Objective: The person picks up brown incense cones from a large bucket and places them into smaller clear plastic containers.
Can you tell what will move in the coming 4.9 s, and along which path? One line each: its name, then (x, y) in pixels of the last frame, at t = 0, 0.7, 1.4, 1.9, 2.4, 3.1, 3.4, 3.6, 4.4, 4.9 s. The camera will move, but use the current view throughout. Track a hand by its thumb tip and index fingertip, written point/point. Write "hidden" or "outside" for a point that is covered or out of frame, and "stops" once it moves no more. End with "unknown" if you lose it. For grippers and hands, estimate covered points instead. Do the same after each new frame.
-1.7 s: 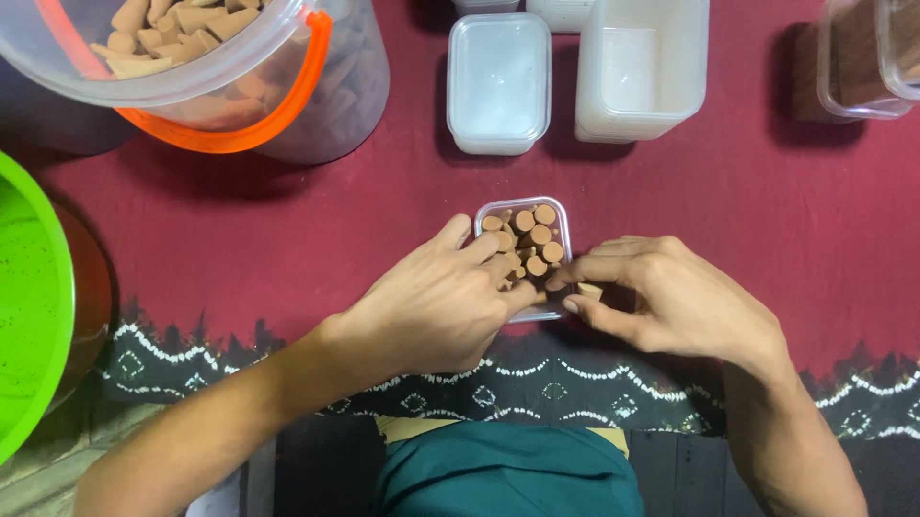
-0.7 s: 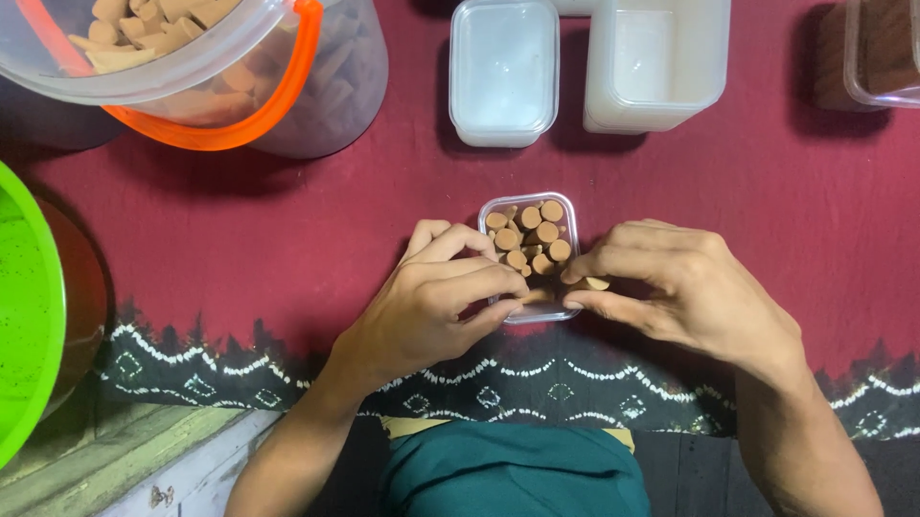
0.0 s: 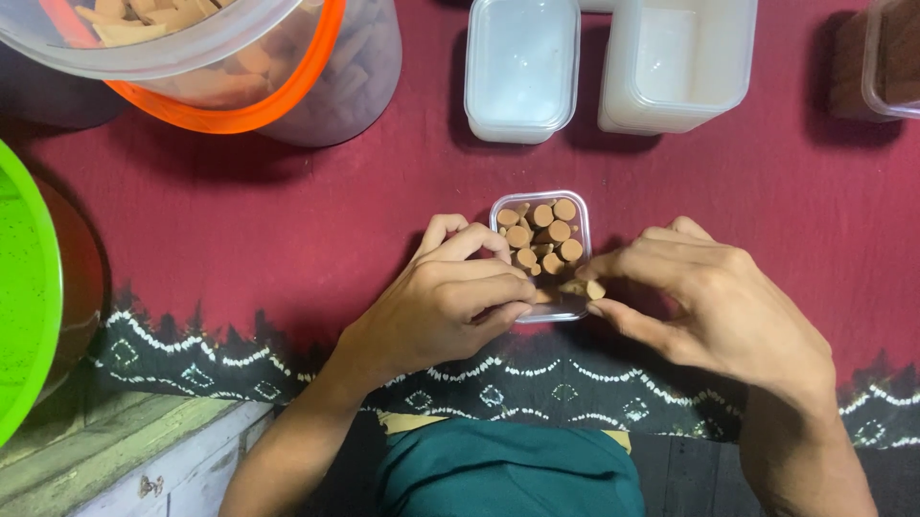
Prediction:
brown incense cone: (584, 289) (578, 292) (576, 289) (569, 292) (562, 289) (544, 289) (558, 290) (562, 294) (538, 300) (532, 302)
left hand: (537, 300)/(535, 302) (549, 299)/(533, 309) (544, 293)/(540, 300) (542, 295)/(541, 297) (534, 287)/(531, 285) (521, 293)/(520, 288) (523, 293)/(523, 291) (524, 294)/(523, 288) (521, 287)/(520, 281) (520, 281)/(519, 278)
right hand: (596, 319)/(580, 274) (572, 313)/(571, 279) (579, 304)/(577, 277) (571, 312)/(570, 282) (567, 310)/(562, 277) (557, 311)/(547, 278) (571, 309)/(564, 274) (565, 306)/(563, 283) (552, 317)/(545, 288) (545, 314)/(539, 291)

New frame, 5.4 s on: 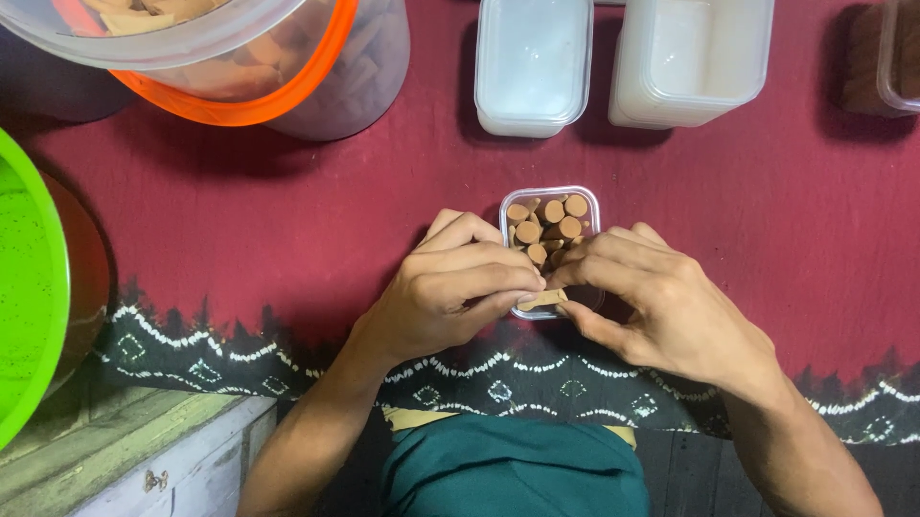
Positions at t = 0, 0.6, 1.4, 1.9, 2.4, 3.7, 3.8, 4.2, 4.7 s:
right hand: (559, 312)/(552, 286) (558, 307)/(556, 283) (550, 307)/(544, 281) (547, 306)/(547, 280) (550, 305)/(546, 278) (552, 328)/(559, 297) (550, 324)/(567, 306) (544, 325)/(561, 312) (548, 326)/(561, 312)

